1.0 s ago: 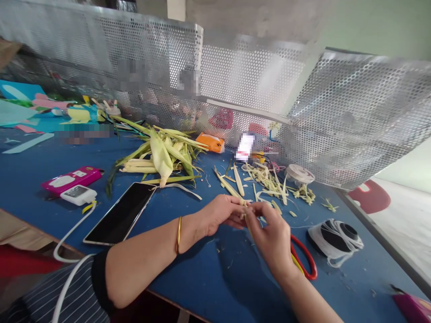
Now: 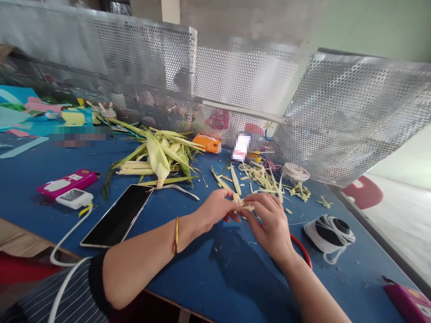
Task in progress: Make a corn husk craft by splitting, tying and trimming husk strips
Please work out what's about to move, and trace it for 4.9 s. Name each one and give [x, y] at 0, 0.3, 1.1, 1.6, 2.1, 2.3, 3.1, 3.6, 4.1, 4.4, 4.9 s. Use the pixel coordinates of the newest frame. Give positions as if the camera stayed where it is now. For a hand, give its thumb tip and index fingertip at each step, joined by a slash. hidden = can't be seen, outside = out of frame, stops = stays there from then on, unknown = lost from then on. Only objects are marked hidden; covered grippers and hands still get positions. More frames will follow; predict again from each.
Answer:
crossed corn husk craft: [239, 204] [246, 207] [243, 203] [245, 206] [244, 206] [243, 204] [245, 210] [244, 207] [245, 218] [248, 222] [250, 220]
left hand: [244, 207]/[240, 203] [249, 208]/[245, 209] [240, 201]/[238, 201] [250, 206]/[241, 207] [241, 208]/[240, 207] [240, 206]/[238, 205] [244, 209]/[242, 209] [247, 210]/[246, 215] [246, 220]/[243, 228] [245, 223]/[238, 231] [259, 226]/[246, 229]
right hand: [246, 208]/[242, 211] [251, 205]/[256, 217] [248, 207]/[247, 205] [250, 200]/[245, 202] [246, 204]/[247, 206] [246, 204]/[247, 205] [247, 205]/[248, 204] [247, 204]/[248, 200] [244, 209]/[245, 213] [247, 211]/[248, 216] [249, 202]/[249, 208]

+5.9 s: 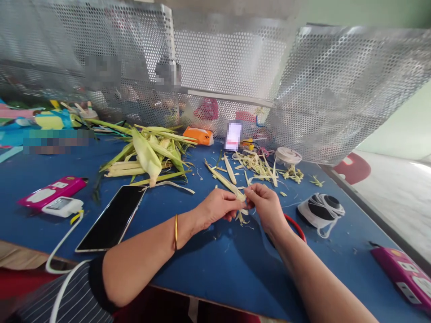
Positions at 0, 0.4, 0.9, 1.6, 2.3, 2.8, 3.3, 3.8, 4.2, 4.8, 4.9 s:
crossed corn husk craft: [241, 203] [232, 184] [235, 187] [234, 188] [236, 187] [239, 216] [243, 215] [239, 201] [240, 208] [237, 185] [234, 181]
left hand: [250, 205]/[238, 214] [239, 189]/[242, 188] [245, 193]/[243, 192] [237, 190]/[238, 187] [245, 188]/[237, 196] [255, 209]/[236, 220] [251, 215]/[249, 226] [244, 189]/[235, 208] [250, 206]/[246, 217] [244, 188]/[245, 191] [242, 187]/[243, 188]
right hand: [243, 188]/[247, 196] [242, 192]/[243, 201] [235, 197]/[236, 202] [243, 188]/[246, 190] [238, 197]/[240, 208] [238, 197]/[237, 203] [241, 193]/[244, 200] [245, 185]/[243, 193] [240, 192]/[238, 197] [259, 183]/[257, 188] [245, 190]/[243, 201]

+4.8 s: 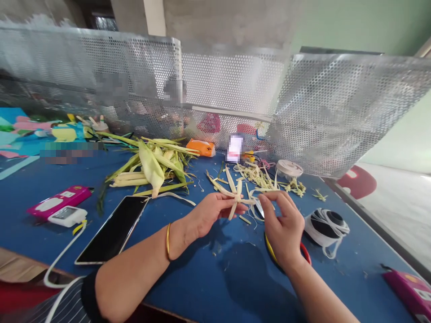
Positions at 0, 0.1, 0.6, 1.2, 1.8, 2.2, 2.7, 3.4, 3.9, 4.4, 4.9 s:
crossed corn husk craft: [238, 198] [236, 194] [234, 198] [236, 199] [242, 214] [243, 218] [245, 226] [237, 200] [237, 203] [242, 214] [235, 199]
left hand: [245, 201]/[246, 204] [243, 201]/[244, 201] [242, 204]/[240, 204] [243, 199]/[238, 207] [249, 210]/[240, 223] [252, 211]/[243, 228] [252, 225]/[239, 236] [241, 200]/[242, 206] [239, 195]/[242, 208] [249, 207]/[250, 215] [243, 203]/[245, 203]
right hand: [260, 196]/[258, 202] [246, 204]/[245, 214] [231, 213]/[233, 226] [239, 209]/[240, 223] [245, 201]/[246, 208] [250, 196]/[249, 202] [242, 203]/[246, 211] [248, 197]/[245, 208] [250, 195]/[244, 204] [255, 196]/[252, 204] [235, 212]/[235, 225]

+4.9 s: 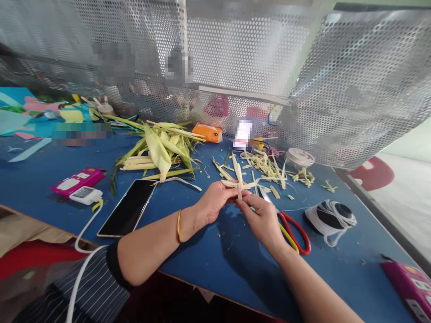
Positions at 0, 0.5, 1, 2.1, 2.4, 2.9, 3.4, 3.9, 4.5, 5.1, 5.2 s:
crossed corn husk craft: [240, 187] [239, 187] [241, 185] [244, 204] [246, 211] [241, 187] [240, 188] [242, 189] [244, 191] [242, 200] [243, 204]
left hand: [249, 192]/[250, 191] [246, 192]/[247, 191] [246, 190]/[246, 190] [256, 206]/[247, 214] [255, 209]/[251, 219] [242, 186]/[242, 192] [238, 188]/[238, 192] [239, 188]/[243, 188] [242, 189]/[246, 193] [246, 202]/[247, 209] [247, 205]/[248, 212]
right hand: [239, 199]/[238, 211] [236, 203]/[239, 217] [246, 192]/[245, 198] [248, 190]/[249, 190] [247, 193]/[249, 201] [256, 183]/[246, 189] [242, 198]/[245, 208] [243, 194]/[242, 201] [243, 198]/[236, 196] [249, 190]/[248, 194] [249, 191]/[248, 187]

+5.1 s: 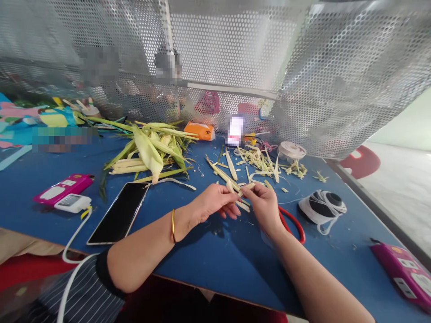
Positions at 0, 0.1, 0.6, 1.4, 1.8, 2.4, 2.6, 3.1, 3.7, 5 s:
crossed corn husk craft: [236, 196] [238, 200] [240, 199] [234, 186] [230, 181] [232, 185] [227, 192] stops
pale corn husk strip: [276, 169] [276, 169] [276, 169] [276, 169] [276, 169] [276, 169] [277, 162] [264, 160] [236, 153] [264, 154]
left hand: [241, 198]/[242, 205] [242, 201]/[243, 208] [247, 194]/[242, 205] [233, 187]/[237, 188] [227, 182]/[231, 179] [234, 189]/[225, 172] [230, 183]/[225, 168] [225, 175]/[227, 169] [248, 170]/[243, 172] [243, 144]/[239, 158]
right hand: [243, 187]/[243, 191] [243, 187]/[242, 183] [249, 184]/[246, 187] [235, 195]/[235, 202] [289, 169]/[287, 169] [281, 173]/[279, 174] [274, 174]/[274, 173] unknown

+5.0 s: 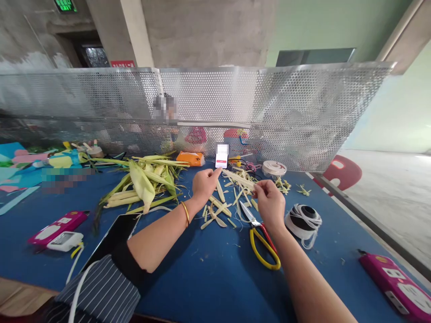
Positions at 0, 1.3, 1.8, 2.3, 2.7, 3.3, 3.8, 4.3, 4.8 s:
red and yellow scissors: [259, 235] [259, 235] [259, 234] [272, 231] [247, 216] [241, 214] [250, 207] [266, 217] [266, 217]
pale corn husk strip: [237, 179] [232, 183] [223, 180] [220, 178] [221, 177] [222, 184] [219, 177] [210, 179] [203, 201]
left hand: [222, 170]/[220, 182] [231, 182]/[226, 185] [223, 180]/[220, 184] [220, 178]/[220, 181] [223, 177]/[222, 181] [228, 182]/[226, 187] [225, 177]/[224, 179] [219, 182]/[215, 182] [216, 187]/[211, 191]
right hand: [256, 186]/[255, 189] [254, 189]/[253, 192] [265, 230]/[265, 225] [273, 239]/[271, 218] [241, 219]/[246, 208] [231, 212]/[233, 206] [253, 209]/[256, 203] [218, 178]/[219, 182] [219, 186]/[225, 193]

